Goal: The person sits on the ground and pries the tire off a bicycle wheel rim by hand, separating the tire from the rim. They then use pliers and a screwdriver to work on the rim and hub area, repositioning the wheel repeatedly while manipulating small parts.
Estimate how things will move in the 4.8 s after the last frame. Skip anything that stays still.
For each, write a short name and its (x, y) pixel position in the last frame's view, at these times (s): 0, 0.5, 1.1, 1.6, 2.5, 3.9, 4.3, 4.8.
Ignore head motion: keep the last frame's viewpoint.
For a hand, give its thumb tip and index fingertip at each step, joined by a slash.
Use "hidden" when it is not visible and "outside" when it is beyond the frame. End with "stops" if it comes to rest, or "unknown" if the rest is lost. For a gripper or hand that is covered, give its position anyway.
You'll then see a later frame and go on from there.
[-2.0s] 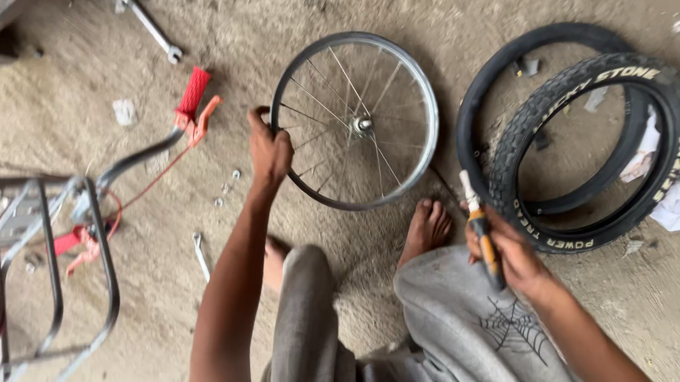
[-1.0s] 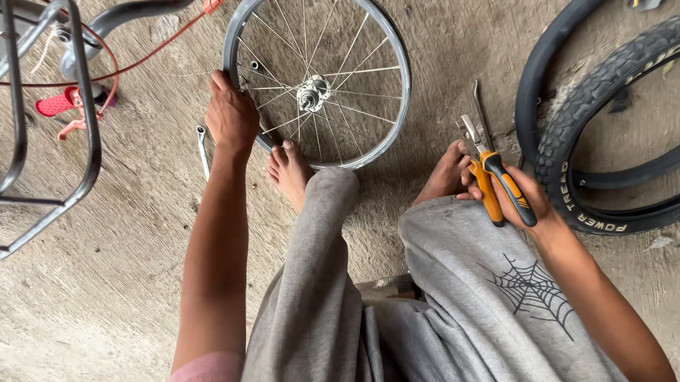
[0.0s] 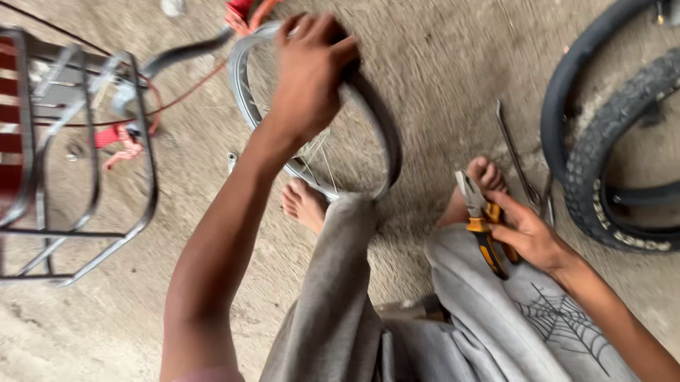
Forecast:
silver spoked bicycle wheel: (317, 136) (297, 115) (318, 127) (329, 123) (343, 131) (353, 126) stops
orange and black pliers: (483, 221) (466, 219) (451, 201) (454, 194) (470, 194) (494, 164) (498, 150) (481, 176)
left hand: (335, 69)/(343, 62) (279, 50)/(283, 47) (383, 76)/(371, 87) (389, 80)/(391, 72) (443, 168)/(428, 164) (444, 84)/(436, 78) (444, 83)/(434, 78) (451, 83)/(443, 75)
right hand: (490, 229)/(477, 195) (476, 224)/(459, 202) (466, 202)/(445, 181) (466, 191)/(444, 178) (470, 202)/(467, 172) (503, 183)/(510, 158) (511, 162)/(505, 142) (505, 187)/(496, 157)

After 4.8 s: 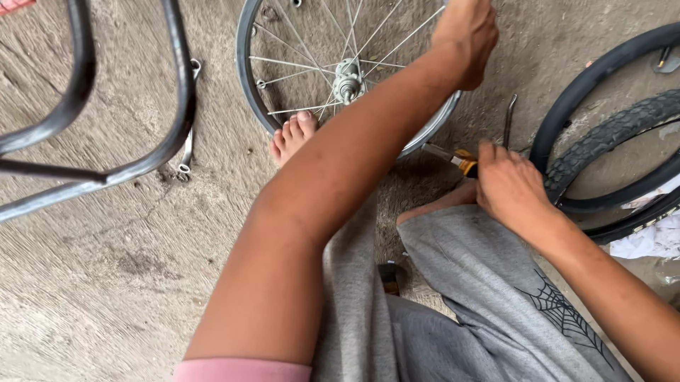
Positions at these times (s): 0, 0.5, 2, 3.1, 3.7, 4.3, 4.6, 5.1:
left hand: (469, 59)/(463, 46) (491, 106)/(512, 67) (482, 140)/(458, 122) (478, 57)/(461, 54) (469, 54)/(455, 50) (481, 60)/(472, 49) (493, 118)/(499, 80) (483, 152)/(482, 178)
right hand: (486, 178)/(487, 148) (465, 191)/(474, 149) (479, 191)/(495, 167) (479, 181)/(487, 158) (482, 192)/(480, 150) (478, 194)/(475, 147) (473, 193)/(465, 153) (467, 203)/(485, 150)

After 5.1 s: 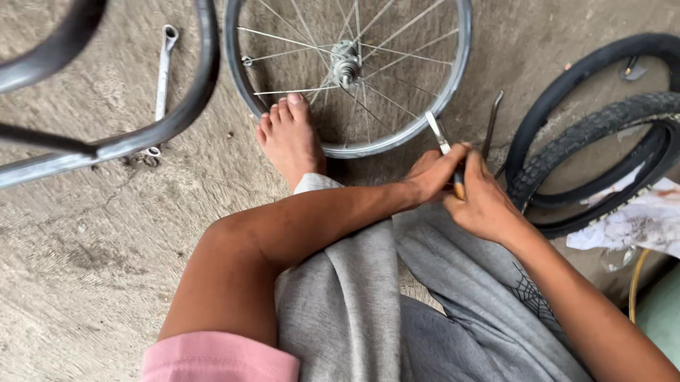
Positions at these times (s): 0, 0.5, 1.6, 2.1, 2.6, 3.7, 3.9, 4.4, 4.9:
left hand: (466, 146)/(462, 172) (464, 152)/(463, 176) (460, 176)/(470, 155) (461, 168)/(464, 153) (465, 163)/(463, 142) (462, 177)/(459, 161) (465, 169)/(463, 156) (462, 173)/(466, 146) (463, 185)/(471, 150)
right hand: (449, 196)/(467, 145) (459, 202)/(476, 158) (462, 188)/(475, 186) (463, 175)/(471, 171) (465, 175)/(470, 168) (464, 190)/(473, 183) (467, 183)/(473, 177) (460, 187)/(465, 163) (460, 197)/(464, 166)

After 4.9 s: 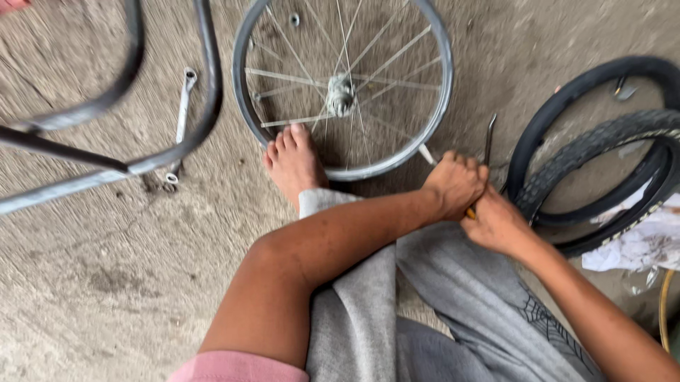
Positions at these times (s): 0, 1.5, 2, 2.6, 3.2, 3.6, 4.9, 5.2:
orange and black pliers: (452, 187) (431, 198) (438, 189) (434, 210) (391, 220) (412, 213) (475, 160) (471, 160)
left hand: (465, 205)/(470, 171) (440, 222)/(472, 187) (456, 198)/(453, 182) (449, 221)/(472, 195) (396, 242)/(404, 228) (421, 234)/(433, 216) (490, 173)/(496, 143) (489, 166)/(490, 148)
right hand: (462, 217)/(464, 186) (434, 236)/(437, 226) (444, 217)/(447, 209) (435, 246)/(432, 234) (387, 259)/(383, 249) (414, 251)/(413, 237) (485, 195)/(498, 154) (483, 184)/(494, 163)

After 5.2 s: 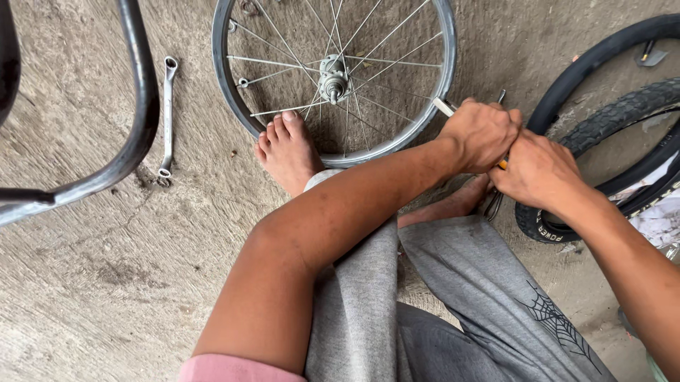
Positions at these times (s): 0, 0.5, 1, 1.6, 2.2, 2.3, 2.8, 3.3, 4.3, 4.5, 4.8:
orange and black pliers: (478, 139) (482, 130) (489, 178) (467, 176) (466, 165) (466, 162) (470, 151) (476, 145) (451, 198) (433, 201) (440, 187)
left hand: (498, 146)/(500, 126) (505, 135)/(500, 115) (262, 2)/outside (230, 82)/(220, 92) (348, 149)/(349, 152) (431, 165)/(437, 151) (482, 157)/(501, 129) (477, 148)/(467, 140) (456, 208)/(467, 177) (434, 211)/(444, 183) (439, 203)/(448, 173)
right hand: (491, 165)/(503, 142) (505, 157)/(512, 141) (498, 208)/(495, 166) (471, 207)/(474, 169) (475, 196)/(476, 147) (478, 193)/(479, 148) (487, 179)/(491, 143) (488, 163)/(496, 147) (463, 230)/(474, 195) (438, 231)/(453, 199) (439, 220)/(463, 185)

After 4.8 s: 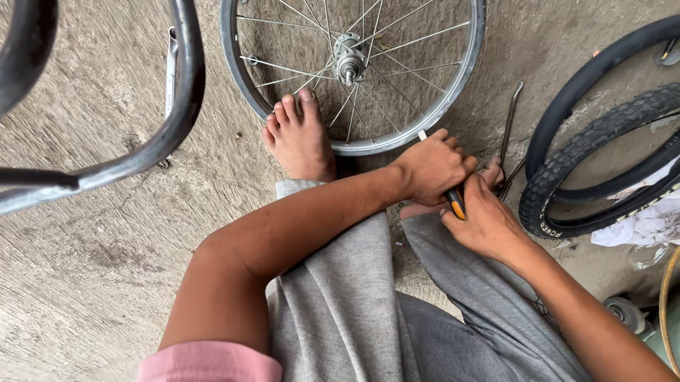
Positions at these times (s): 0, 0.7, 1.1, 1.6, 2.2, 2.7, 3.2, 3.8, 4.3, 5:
orange and black pliers: (446, 180) (446, 176) (448, 174) (449, 178) (445, 176) (445, 174) (444, 174) (444, 171) (443, 170) (457, 190)
left hand: (445, 196)/(456, 166) (447, 186)/(434, 171) (446, 183)/(437, 173) (452, 206)/(481, 174) (450, 195)/(455, 179) (455, 191)/(457, 177) (451, 191)/(455, 176) (454, 187)/(452, 173) (454, 182)/(445, 174) (462, 218)/(497, 163)
right hand: (444, 213)/(470, 179) (451, 197)/(467, 174) (457, 199)/(466, 172) (453, 219)/(457, 197) (450, 212)/(460, 184) (452, 208)/(458, 192) (450, 206)/(456, 195) (453, 207)/(458, 202) (451, 202)/(453, 195) (463, 232)/(463, 203)

